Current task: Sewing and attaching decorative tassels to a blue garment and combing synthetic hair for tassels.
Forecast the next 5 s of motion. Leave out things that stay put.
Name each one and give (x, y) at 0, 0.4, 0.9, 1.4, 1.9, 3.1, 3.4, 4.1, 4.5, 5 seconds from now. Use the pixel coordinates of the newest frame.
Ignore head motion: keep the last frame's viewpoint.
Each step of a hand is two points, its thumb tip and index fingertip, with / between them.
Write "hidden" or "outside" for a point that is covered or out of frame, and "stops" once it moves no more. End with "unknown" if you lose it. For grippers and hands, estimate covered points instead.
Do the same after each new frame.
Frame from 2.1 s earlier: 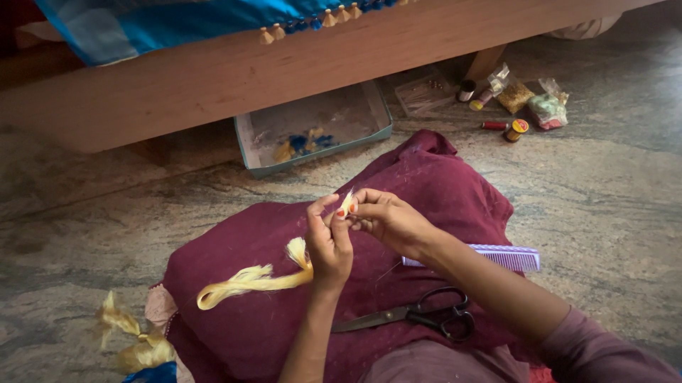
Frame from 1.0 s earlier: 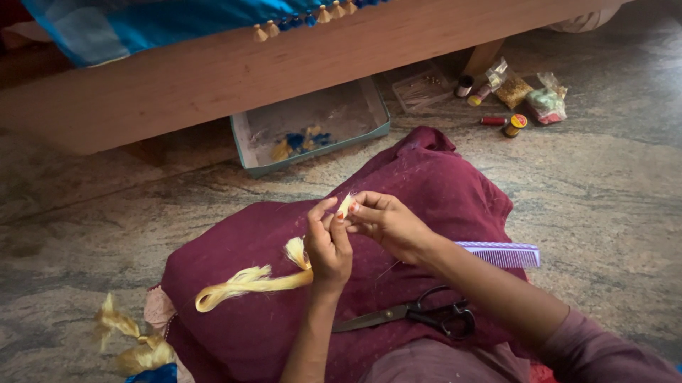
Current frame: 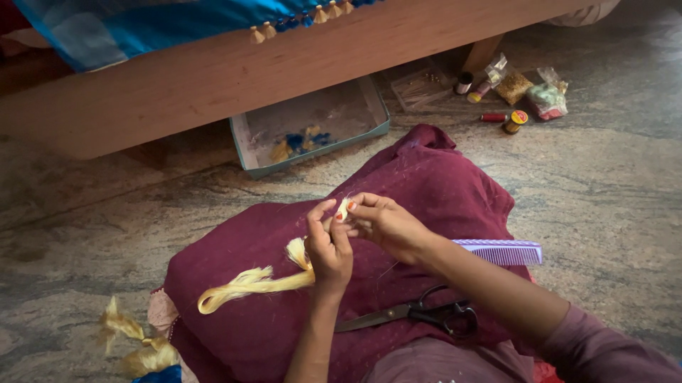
thin metal needle: hidden hidden hidden hidden (359, 205) (368, 208) (359, 208) (349, 216) (364, 236) (370, 238)
left hand: (336, 215)/(332, 201) (331, 213)/(330, 189) (363, 221)/(357, 217) (370, 229)/(369, 225) (348, 212)/(349, 207) (352, 213)/(356, 211) (344, 210)/(349, 209) (336, 212)/(341, 211) (346, 217)/(351, 216) (347, 215)/(351, 218)
right hand: (351, 206)/(346, 211) (356, 206)/(354, 195) (368, 234)/(374, 234) (376, 225)/(372, 224) (377, 201)/(369, 197) (377, 207)/(380, 208) (368, 211)/(372, 211) (360, 224)/(358, 223) (357, 220)/(348, 210) (359, 213)/(362, 208)

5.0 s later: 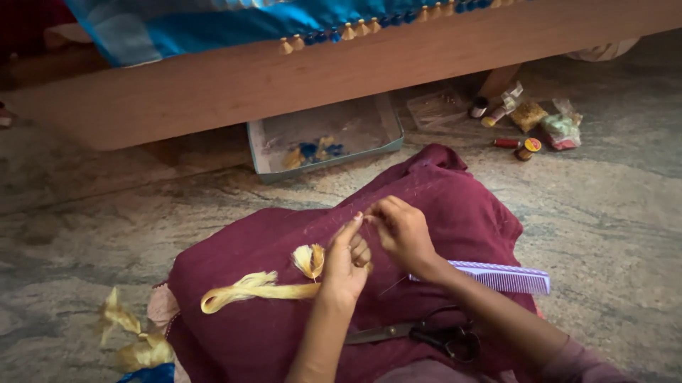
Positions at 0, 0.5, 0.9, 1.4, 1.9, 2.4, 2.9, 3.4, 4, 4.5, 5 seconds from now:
thin metal needle: (379, 243) (386, 246) (383, 249) (378, 241) (376, 243) (376, 243) (388, 267) (386, 265) (371, 211) (375, 201) (367, 207)
left hand: (357, 218)/(361, 221) (366, 218)/(368, 215) (361, 222)/(365, 223) (376, 231)/(366, 221) (358, 216)/(353, 220) (362, 215)/(361, 214) (388, 242)/(365, 244) (387, 234)/(366, 241) (362, 203)/(359, 200) (361, 204)/(359, 204) (358, 206)/(366, 209)
right hand: (370, 217)/(374, 212) (372, 216)/(370, 223) (372, 220)/(370, 227) (374, 213)/(371, 219) (372, 224)/(360, 211) (367, 212)/(362, 219) (374, 241)/(368, 245) (375, 235)/(367, 233) (376, 222)/(372, 229) (383, 207)/(379, 207) (377, 215)/(371, 203)

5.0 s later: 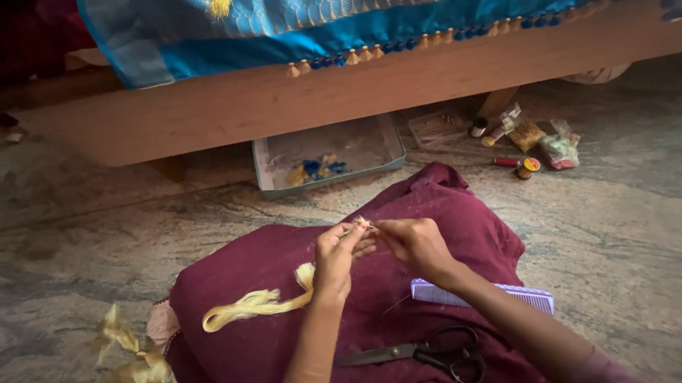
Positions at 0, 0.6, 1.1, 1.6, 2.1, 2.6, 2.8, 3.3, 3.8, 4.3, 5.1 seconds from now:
long yellow thread bundle: (286, 306) (292, 300) (294, 299) (295, 298) (336, 229) (399, 174) (399, 156) (422, 142) (433, 144) (423, 145) (416, 156)
thin metal needle: (370, 226) (368, 218) (370, 226) (371, 228) (386, 199) (409, 163) (409, 143) (442, 93) (448, 86) (433, 86) (424, 104)
left hand: (361, 225)/(370, 227) (355, 232)/(360, 225) (358, 224)/(369, 231) (362, 230)/(368, 231) (383, 262)/(390, 269) (372, 299)/(375, 307) (378, 293)/(381, 302) (397, 233)/(403, 235) (425, 217)/(430, 217) (418, 225)/(423, 226) (419, 228)/(423, 230)
right hand: (381, 235)/(374, 222) (377, 224)/(374, 215) (381, 232)/(376, 225) (379, 232)/(375, 228) (393, 203)/(391, 199) (415, 162)/(417, 163) (415, 145)/(420, 155) (452, 90)/(451, 102) (458, 85)/(459, 85) (443, 88)/(448, 87) (431, 110)/(440, 106)

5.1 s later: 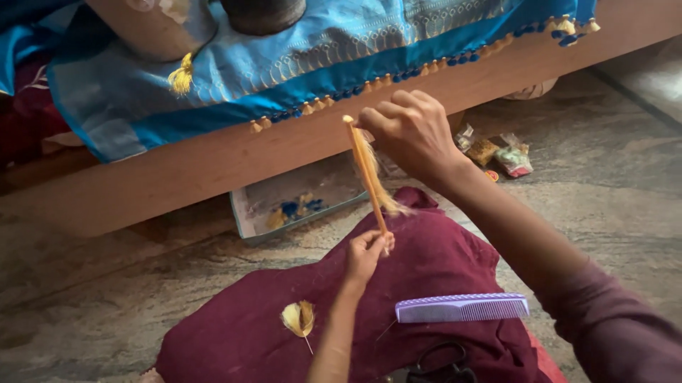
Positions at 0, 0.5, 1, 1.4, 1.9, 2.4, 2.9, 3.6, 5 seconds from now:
long yellow thread bundle: (365, 168) (384, 211) (398, 226) (454, 134) (434, 221) (425, 235) (417, 235) (402, 246) (398, 245)
purple comb: (462, 309) (462, 309) (462, 309) (458, 301) (447, 180) (440, 183) (434, 177) (416, 188) (413, 207)
thin metal needle: (356, 121) (396, 104) (436, 87) (466, 73) hidden hidden hidden hidden (356, 277)
left hand: (384, 235)/(389, 236) (362, 189)/(363, 167) (398, 204)/(403, 196) (464, 85)/(472, 84) (414, 239)/(419, 237) (394, 262)/(401, 260) (387, 265)/(395, 264) (367, 260)/(367, 250) (358, 275)/(356, 267)
right hand: (363, 126)/(370, 122) (373, 182)/(378, 176) (420, 192)/(415, 168) (479, 317)/(461, 285) (456, 223)/(457, 214) (455, 212)/(460, 205) (450, 205)/(451, 196) (440, 224)/(435, 212) (446, 225)/(429, 210)

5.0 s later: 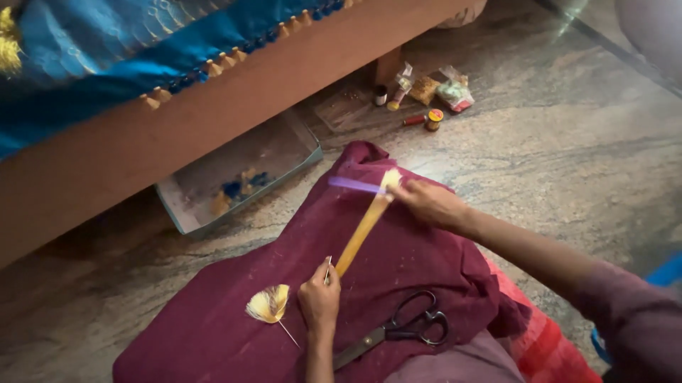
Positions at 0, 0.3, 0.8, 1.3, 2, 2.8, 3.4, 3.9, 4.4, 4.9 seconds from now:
long yellow thread bundle: (364, 227) (364, 221) (365, 219) (365, 220) (362, 208) (345, 223) (337, 239) (374, 250) (380, 239) (361, 186)
purple comb: (368, 188) (364, 226) (381, 223) (394, 180) (390, 306) stops
thin metal needle: (328, 269) (325, 269) (326, 268) (328, 268) (321, 235) (304, 149) (303, 152) (310, 161) (303, 159) (335, 78)
left hand: (329, 267)/(327, 259) (326, 267)/(324, 261) (327, 268)/(325, 262) (329, 267)/(326, 260) (323, 185)/(335, 183) (282, 182)/(290, 177) (309, 192)/(311, 184) (325, 197)/(328, 192) (324, 202)/(312, 155) (373, 256)/(373, 253)
right hand: (408, 196)/(388, 184) (411, 218)/(388, 211) (423, 233)/(394, 220) (422, 214)/(412, 186) (337, 190)/(327, 182) (299, 140)/(295, 140) (294, 137)/(296, 151) (290, 135)/(311, 162) (286, 128)/(298, 157) (325, 32)/(321, 69)

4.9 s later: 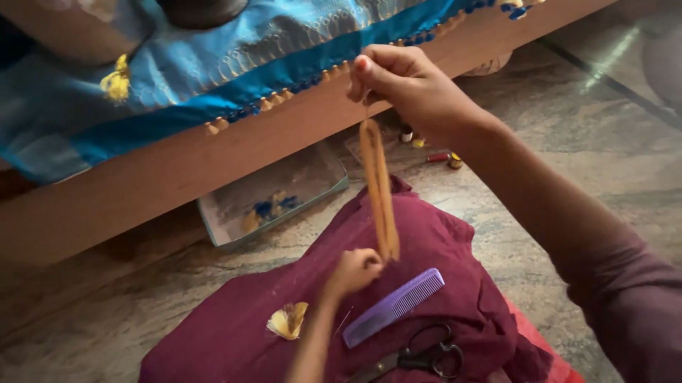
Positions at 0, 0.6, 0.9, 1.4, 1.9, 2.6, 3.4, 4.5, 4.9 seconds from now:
long yellow thread bundle: (379, 191) (386, 200) (389, 149) (410, 214) (402, 218) (384, 226) (384, 229) (378, 233) (376, 231)
purple comb: (394, 307) (394, 307) (385, 314) (409, 213) (384, 235) (387, 207) (385, 200) (400, 205) (412, 248)
thin metal needle: (367, 101) (369, 127) (380, 74) hidden hidden hidden hidden hidden hidden
left hand: (381, 265)/(382, 263) (377, 143)/(389, 131) (386, 79)/(397, 66) (390, 250)/(397, 241) (379, 258)/(384, 245) (352, 266)/(351, 249) (342, 272)/(339, 256) (339, 274)/(334, 260) (335, 270)/(330, 257)
right hand: (362, 65)/(356, 92) (389, 167)/(393, 159) (397, 310)/(392, 298) (432, 244)/(430, 230) (429, 243)/(413, 228) (425, 229)/(410, 204) (415, 210)/(397, 195) (434, 230)/(423, 214) (451, 271)/(427, 246)

